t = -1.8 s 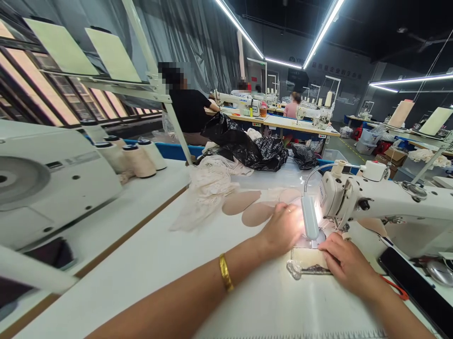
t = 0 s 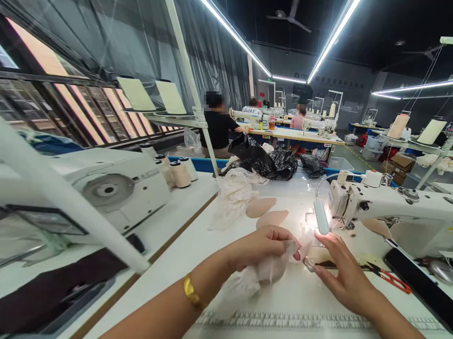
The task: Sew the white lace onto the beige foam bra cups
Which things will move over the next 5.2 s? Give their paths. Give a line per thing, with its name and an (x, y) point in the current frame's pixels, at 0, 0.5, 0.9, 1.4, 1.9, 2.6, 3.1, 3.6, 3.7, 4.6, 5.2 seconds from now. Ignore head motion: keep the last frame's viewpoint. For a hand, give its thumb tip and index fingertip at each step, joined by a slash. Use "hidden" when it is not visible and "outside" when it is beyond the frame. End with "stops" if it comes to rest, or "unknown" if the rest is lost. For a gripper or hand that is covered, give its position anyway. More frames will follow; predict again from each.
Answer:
beige foam bra cup with white lace: (268, 267) (251, 304) (253, 316) (258, 307) (284, 306) (263, 277) (230, 245) stops
beige foam bra cup with white lace: (303, 245) (300, 305) (302, 314) (294, 277) (311, 279) (315, 257) (310, 243) (302, 322) (299, 336) outside outside
orange thread snips: (392, 280) (392, 280) (392, 280) (366, 280) (335, 280) (347, 273) (309, 262) (335, 298) (343, 303) (327, 308) (326, 308)
left hand: (286, 256)/(298, 259) (265, 288)/(290, 282) (280, 298)/(288, 297) (271, 272)/(287, 262) (299, 293)/(317, 280) (277, 246)/(289, 236) (294, 252)/(301, 230) (318, 286)/(310, 275) (318, 288)/(307, 282) (313, 300)/(310, 311) (314, 301)/(311, 314)
right hand: (317, 267)/(315, 235) (306, 297)/(303, 256) (312, 292)/(303, 267) (366, 259)/(363, 253) (330, 284)/(327, 281) (336, 272)/(338, 262) (306, 259)/(305, 262) (317, 289)/(317, 305) (321, 290)/(320, 311) (326, 312)/(321, 303) (327, 310)/(321, 301)

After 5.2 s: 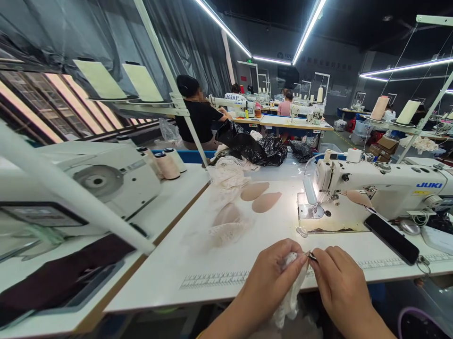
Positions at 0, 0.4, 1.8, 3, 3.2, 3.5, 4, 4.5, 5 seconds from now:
beige foam bra cup with white lace: (292, 284) (294, 283) (297, 287) (295, 282) (295, 284) (296, 284) (302, 266) (302, 271) (304, 273)
orange thread snips: (314, 258) (315, 258) (328, 264) (310, 257) (310, 258) (322, 262) (331, 252) (342, 254) (351, 256)
left hand: (304, 255)/(302, 265) (305, 256)/(303, 264) (308, 261)/(304, 271) (304, 259)/(304, 266) (305, 257)/(303, 265) (306, 259)/(304, 269) (308, 274)/(305, 243) (301, 249)/(301, 254) (303, 246)/(301, 253)
right hand: (314, 261)/(310, 256) (316, 262)/(310, 256) (312, 260)/(315, 273) (320, 262)/(308, 262) (319, 263)/(309, 269) (311, 266)/(312, 267) (316, 248)/(322, 267) (320, 248)/(318, 245) (322, 245)/(320, 254)

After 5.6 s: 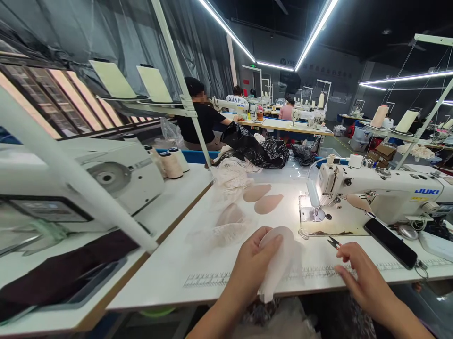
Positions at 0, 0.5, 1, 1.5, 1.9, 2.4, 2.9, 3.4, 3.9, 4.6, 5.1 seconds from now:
beige foam bra cup with white lace: (277, 258) (297, 279) (298, 283) (296, 283) (295, 283) (298, 282) (299, 300) (293, 299) (289, 290) (299, 299) (304, 294)
left hand: (287, 237)/(282, 244) (305, 270)/(308, 258) (301, 258)/(305, 247) (303, 268)/(306, 263) (304, 269)/(305, 262) (313, 291)/(302, 274) (313, 301)/(314, 288) (307, 268)/(302, 274) (295, 246)/(292, 257) (309, 260)/(302, 283) (310, 266)/(303, 288)
right hand: (335, 267)/(332, 259) (319, 254)/(314, 262) (332, 252)/(331, 246) (318, 279)/(317, 275) (327, 271)/(327, 267) (322, 266)/(327, 283) (333, 284)/(333, 299) (329, 301)/(332, 315) (320, 336)/outside (310, 263)/(316, 270) (309, 266)/(314, 272)

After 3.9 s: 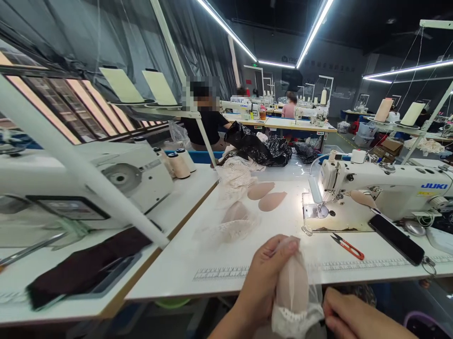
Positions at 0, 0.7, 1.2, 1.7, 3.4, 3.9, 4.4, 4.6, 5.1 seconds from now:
beige foam bra cup with white lace: (293, 284) (303, 293) (308, 289) (309, 227) (312, 222) (312, 222) (307, 212) (306, 208) (312, 269)
left hand: (298, 242)/(296, 253) (313, 256)/(306, 278) (313, 262)/(307, 283) (306, 221)/(307, 228) (311, 215)/(315, 221) unknown
right hand: (325, 330)/outside (314, 259)/(320, 266) (313, 262)/(318, 268) (317, 226)/(318, 232) (330, 229)/(320, 229) (330, 227)/(319, 225) (327, 223)/(320, 222) (320, 221)/(317, 217) (325, 248)/(318, 229)

